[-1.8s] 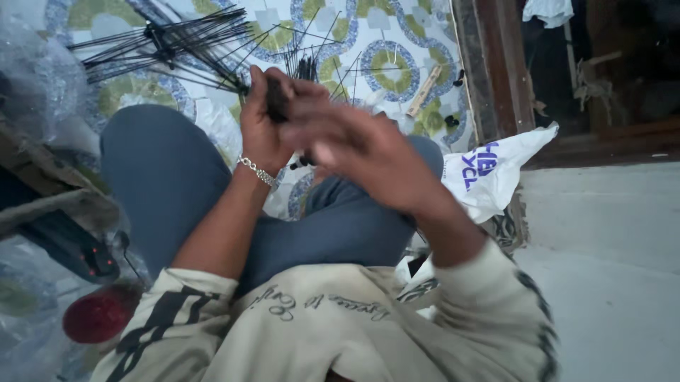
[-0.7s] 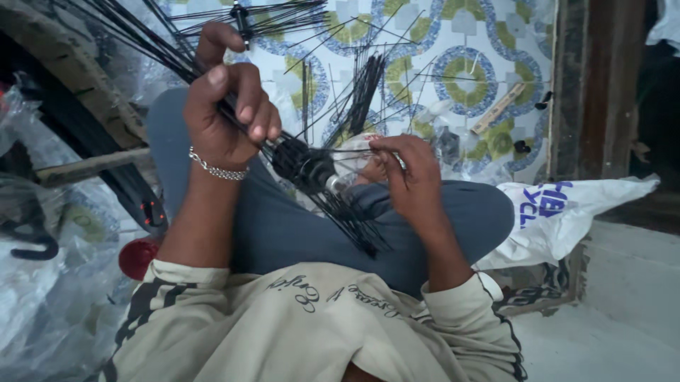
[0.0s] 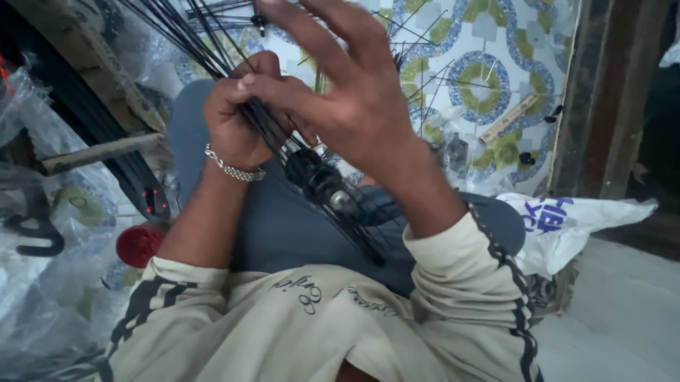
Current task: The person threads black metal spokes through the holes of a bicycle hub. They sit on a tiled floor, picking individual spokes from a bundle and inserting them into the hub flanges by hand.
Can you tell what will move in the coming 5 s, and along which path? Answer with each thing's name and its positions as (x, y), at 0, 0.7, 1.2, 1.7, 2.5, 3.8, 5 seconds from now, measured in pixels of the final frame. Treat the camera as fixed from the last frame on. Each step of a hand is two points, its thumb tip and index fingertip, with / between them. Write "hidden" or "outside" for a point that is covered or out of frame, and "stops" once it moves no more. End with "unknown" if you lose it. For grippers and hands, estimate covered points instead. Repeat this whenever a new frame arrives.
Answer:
black hub laced with spokes: (317, 178) (340, 167) (353, 153) (358, 148) (342, 122) (351, 57) (349, 115)
left hand: (249, 81)/(268, 93) (264, 68)/(289, 79) (296, 60)/(317, 47) (310, 55)/(321, 43) (260, 33)/(280, 54) (279, 8)/(294, 23) outside
right hand: (303, 87)/(278, 72) (354, 101)/(343, 70) (347, 95)/(335, 71) (353, 102)/(330, 55) (377, 184)/(373, 171) (340, 153)/(319, 145) (330, 87)/(343, 64)

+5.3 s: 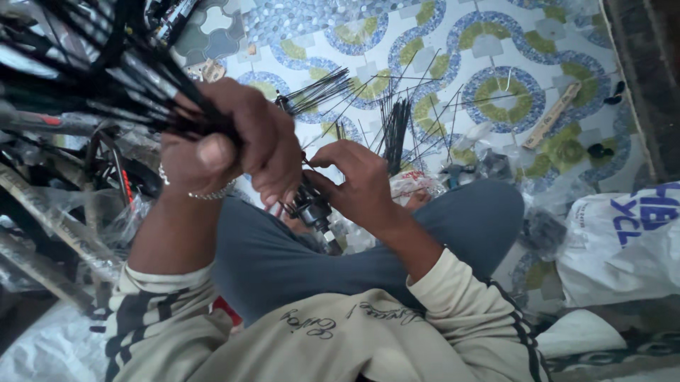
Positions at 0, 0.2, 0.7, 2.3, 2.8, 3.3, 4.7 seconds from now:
black hub laced with spokes: (308, 202) (300, 203) (290, 201) (292, 146) (310, 143) (307, 162) (309, 214)
left hand: (213, 154)/(247, 170) (186, 161)/(224, 178) (155, 165)/(196, 189) (152, 22)/(179, 42) unknown
right hand: (307, 171)/(316, 161) (303, 168)/(310, 160) (317, 167)/(311, 154) (330, 213)/(332, 214) (348, 207)/(354, 210) (386, 208)/(387, 182) (373, 289)/(366, 260)

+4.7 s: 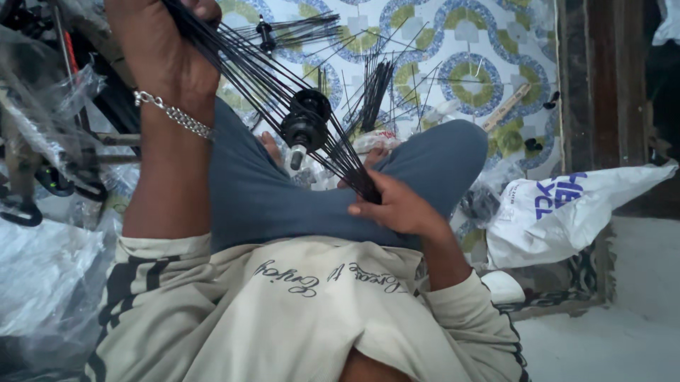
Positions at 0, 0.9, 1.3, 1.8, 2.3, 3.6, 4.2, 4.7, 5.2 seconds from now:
black hub laced with spokes: (306, 120) (351, 24) (304, 79) (270, 58) (261, 34) hidden (263, 13) stops
clear plastic bag with red print: hidden hidden hidden hidden hidden (427, 188) (425, 178) (460, 124) (401, 45)
left hand: outside outside (226, 81)/(234, 88) (199, 50)/(201, 56) (180, 41)/(195, 49) unknown
right hand: (353, 211)/(346, 187) (416, 57)/(421, 45) (358, 88)/(361, 80) (316, 66)/(317, 61) (354, 50)/(359, 41) (457, 187)/(473, 186) (431, 175)/(434, 175) (499, 126)/(500, 129) (430, 32)/(422, 39)

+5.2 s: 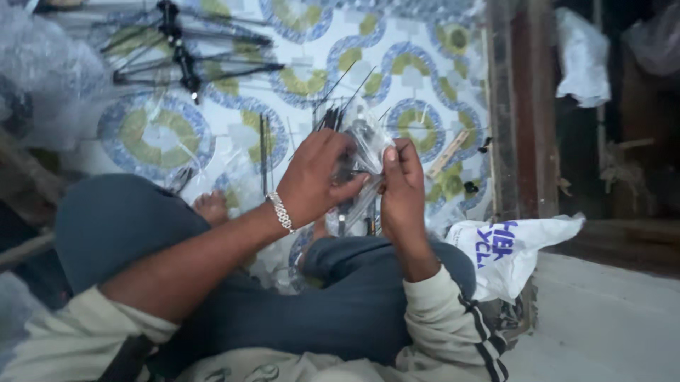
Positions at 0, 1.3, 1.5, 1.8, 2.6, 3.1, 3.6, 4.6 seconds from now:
clear plastic bag with red print: (359, 159) (264, 219) (284, 199) (313, 214) (275, 195) (270, 223) (335, 176) hidden
black threaded rear hub: hidden hidden (282, 173) (279, 162) (273, 136) (277, 181) (280, 221) (280, 221)
slim black front hub: hidden (269, 202) (276, 189) (303, 217) (262, 177) (259, 196) (270, 202) (270, 202)
left hand: (361, 178)/(351, 151) (257, 172)/(261, 164) (255, 166)/(258, 158) (299, 206)/(315, 163) (238, 153)/(244, 149) (236, 192)/(232, 186) (270, 160)/(254, 136) outside
right hand: (391, 149)/(382, 153) (299, 217)/(301, 205) (317, 198)/(316, 205) (325, 205)/(312, 202) (299, 225)/(313, 224) (303, 241)/(303, 224) (358, 178)/(358, 164) (589, 204)/(615, 210)

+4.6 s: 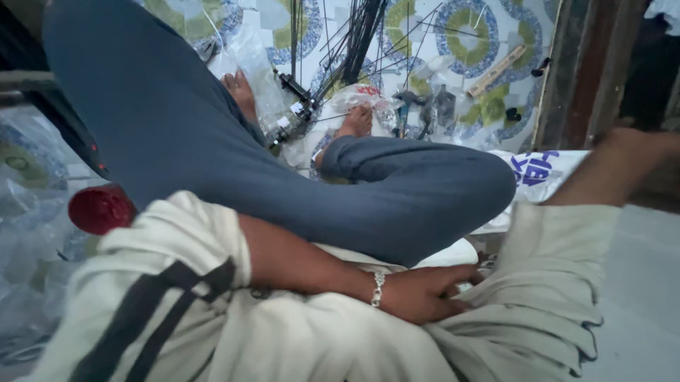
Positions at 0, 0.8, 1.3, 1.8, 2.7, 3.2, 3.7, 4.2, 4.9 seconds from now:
small bundle of black spokes: (295, 37) (298, 44) (323, 58) (312, 62) outside (354, 69) (371, 74) (372, 46) (549, 26)
left hand: (460, 315)/(477, 290) (260, 27)/outside (299, 74)/(301, 14) (304, 97)/(316, 40) (327, 6)/outside outside outside (366, 14)/outside (307, 102)/(304, 97)
right hand: (662, 118)/outside (293, 29)/(311, 31) (321, 47)/(327, 42) (314, 52)/(319, 38) outside (353, 63)/(345, 56) (370, 60)/(379, 31) (364, 49)/(363, 25) outside

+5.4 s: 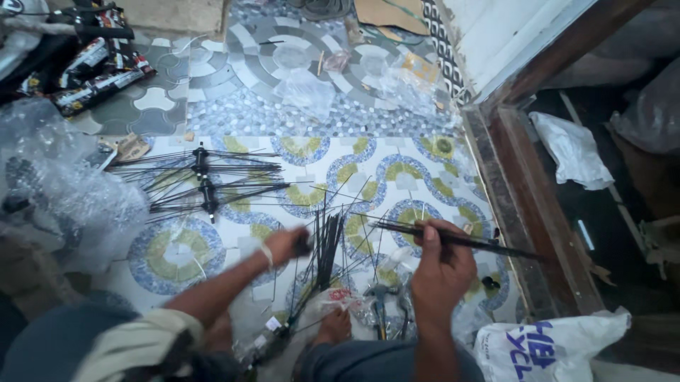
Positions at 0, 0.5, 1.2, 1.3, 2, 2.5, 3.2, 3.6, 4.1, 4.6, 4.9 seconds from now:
black threaded rear hub: (301, 245) (275, 220) (290, 212) (295, 214) (298, 208) (301, 210) (306, 210) (309, 212) (309, 207) (314, 208) (317, 211)
small bundle of black spokes: (457, 240) (486, 272) (438, 240) (382, 224) (424, 247) (409, 242) (396, 227) (399, 230) (392, 216) (407, 236) (404, 232)
left hand: (317, 254)/(312, 233) (286, 235)/(289, 193) (295, 230)/(305, 194) (298, 232)/(310, 196) (310, 228)/(310, 194) (311, 230)/(313, 194) (316, 232)/(320, 194) (317, 235)/(322, 196) (324, 227)/(321, 191) (333, 225)/(326, 192) (333, 226)/(328, 194)
right hand: (431, 229)/(433, 220) (428, 248)/(437, 235) (370, 225)/(370, 210) (354, 228)/(353, 205) (387, 233)/(391, 219) (360, 231)/(362, 219) (356, 227)/(360, 214) (354, 225)/(357, 212) (381, 247)/(383, 236) (378, 234)/(381, 225) (363, 231)/(367, 222)

